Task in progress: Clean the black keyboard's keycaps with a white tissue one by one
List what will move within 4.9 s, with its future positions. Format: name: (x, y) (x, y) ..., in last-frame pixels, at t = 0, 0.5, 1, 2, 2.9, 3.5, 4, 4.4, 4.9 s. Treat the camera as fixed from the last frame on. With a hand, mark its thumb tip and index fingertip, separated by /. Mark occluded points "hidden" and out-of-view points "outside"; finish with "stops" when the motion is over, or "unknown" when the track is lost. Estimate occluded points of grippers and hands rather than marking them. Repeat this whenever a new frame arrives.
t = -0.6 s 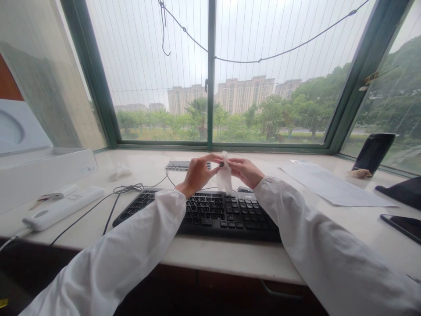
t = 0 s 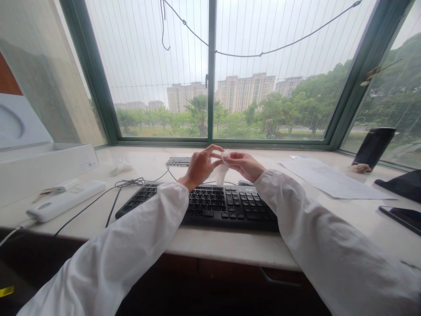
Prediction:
white tissue: (222, 170) (220, 171) (227, 167) (224, 166) (233, 153) (228, 157) hidden hidden hidden
left hand: (225, 161)/(223, 152) (225, 158)/(224, 156) (226, 155)/(224, 152) (223, 154)/(223, 150) (224, 151)/(222, 155) (222, 156)/(222, 159) (225, 157)/(222, 159) (221, 168)/(222, 163) (222, 169)/(223, 163)
right hand: (224, 159)/(224, 158) (225, 156)/(222, 156) (229, 148)/(225, 150) (227, 152)/(227, 148) (231, 151)/(234, 151) (227, 157)/(224, 154) (223, 163)/(222, 160) (220, 165)/(220, 166) (220, 165)/(221, 166)

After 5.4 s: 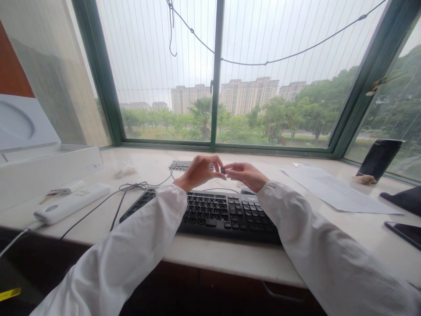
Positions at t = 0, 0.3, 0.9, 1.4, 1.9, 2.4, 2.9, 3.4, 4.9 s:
white tissue: hidden hidden (230, 177) (217, 191) (216, 191) (217, 191) (216, 192) hidden (245, 184)
small black keycap: (223, 170) (224, 171) (224, 177) (205, 211) (204, 218) (203, 217) (204, 221) stops
left hand: (228, 177)/(224, 169) (228, 178)/(226, 169) (224, 180)/(224, 177) (206, 215)/(204, 210) (205, 221)/(202, 216) (205, 220)/(201, 216) (205, 224)/(202, 219) (203, 225)/(199, 220) (190, 172)/(188, 173)
right hand: (224, 172)/(222, 169) (225, 171)/(222, 170) (222, 174)/(224, 177) (211, 194)/(213, 196) (211, 197)/(212, 198) (210, 198)/(211, 198) (210, 202)/(210, 203) (202, 219)/(204, 218) (246, 180)/(250, 181)

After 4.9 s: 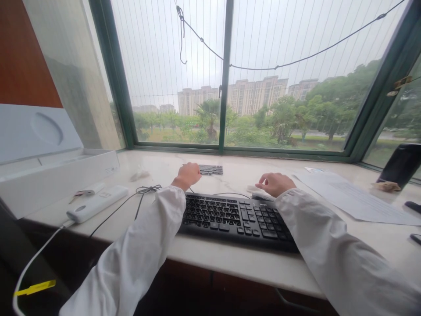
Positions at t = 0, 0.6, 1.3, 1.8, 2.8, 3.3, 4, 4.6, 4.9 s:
white tissue: (255, 189) (239, 176) (226, 178) (228, 174) (236, 187) (235, 177) (236, 177) (231, 181) (230, 178)
long black keycap: hidden hidden hidden (218, 169) (224, 173) (228, 170) (231, 168) (228, 169) (227, 168)
left hand: (201, 176)/(199, 177) (202, 175)/(202, 175) (203, 175)/(202, 174) (220, 170)/(217, 176) (233, 173)/(231, 169) (231, 173)/(229, 170) (228, 170)/(226, 166) stops
right hand: (256, 185)/(260, 186) (239, 174)/(239, 175) (221, 174)/(223, 175) (222, 168)/(225, 171) (230, 169)/(231, 170) (231, 171)/(229, 169) (238, 163)/(239, 163) (230, 175)/(230, 171) (227, 176)/(228, 171)

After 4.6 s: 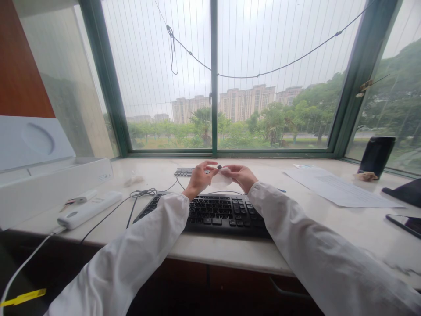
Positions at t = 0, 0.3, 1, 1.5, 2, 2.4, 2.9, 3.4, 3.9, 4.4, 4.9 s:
white tissue: (222, 178) (222, 176) (222, 171) (227, 167) (227, 173) (226, 172) (234, 166) (224, 173) (230, 169) stops
long black keycap: (219, 167) (218, 167) (217, 166) (218, 165) (222, 174) (220, 174) (219, 170) (218, 168) (221, 172) (224, 175) (222, 167)
left hand: (221, 169)/(219, 165) (220, 167)/(218, 168) (217, 163)/(217, 163) (219, 163)/(219, 159) (225, 170)/(223, 168) (225, 171)/(220, 169) (220, 167)/(218, 164) (220, 166)/(217, 164) (222, 167)/(220, 165) (226, 171)/(228, 171) (221, 167)/(219, 164)
right hand: (221, 172)/(222, 169) (219, 173)/(220, 170) (220, 168)/(223, 168) (229, 158)/(231, 157) (222, 168)/(221, 164) (222, 168)/(224, 165) (235, 156)/(238, 156) (220, 170)/(221, 166) (227, 161)/(229, 160) (225, 166)/(226, 164) (230, 161)/(231, 160)

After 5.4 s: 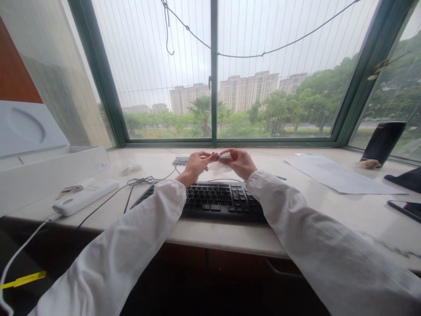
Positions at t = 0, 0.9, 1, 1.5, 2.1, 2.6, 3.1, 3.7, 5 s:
white tissue: (223, 164) (229, 163) (230, 159) (235, 150) (229, 158) (234, 155) (231, 157) (228, 157) hidden
long black keycap: (216, 157) (222, 153) (223, 151) (223, 152) (220, 155) (223, 152) (218, 158) (215, 155) (210, 150)
left hand: (218, 153)/(214, 158) (219, 155)/(218, 152) (220, 154)/(218, 151) (221, 156)/(219, 152) (222, 157)/(220, 153) (221, 157)/(218, 153) (223, 162)/(223, 158) (224, 158)/(222, 158) (216, 155)/(216, 155)
right hand: (218, 160)/(220, 155) (226, 151)/(229, 153) (228, 149)/(231, 150) (235, 142)/(237, 143) (222, 155)/(223, 153) (227, 149)/(231, 148) (225, 151)/(229, 150) (221, 158)/(221, 154) unknown

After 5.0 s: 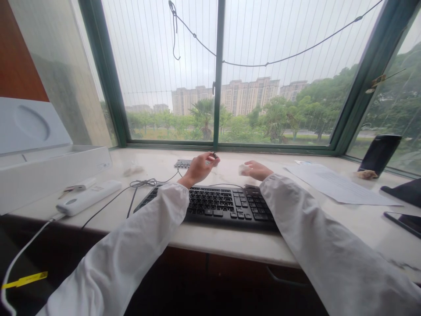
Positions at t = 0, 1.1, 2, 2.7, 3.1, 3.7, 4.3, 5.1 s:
long black keycap: (214, 155) (220, 170) (224, 202) stops
left hand: (220, 160)/(219, 160) (221, 176)/(219, 172) (223, 207)/(222, 205) (223, 208)/(220, 205) (225, 207)/(218, 205) (224, 208)/(216, 206) stops

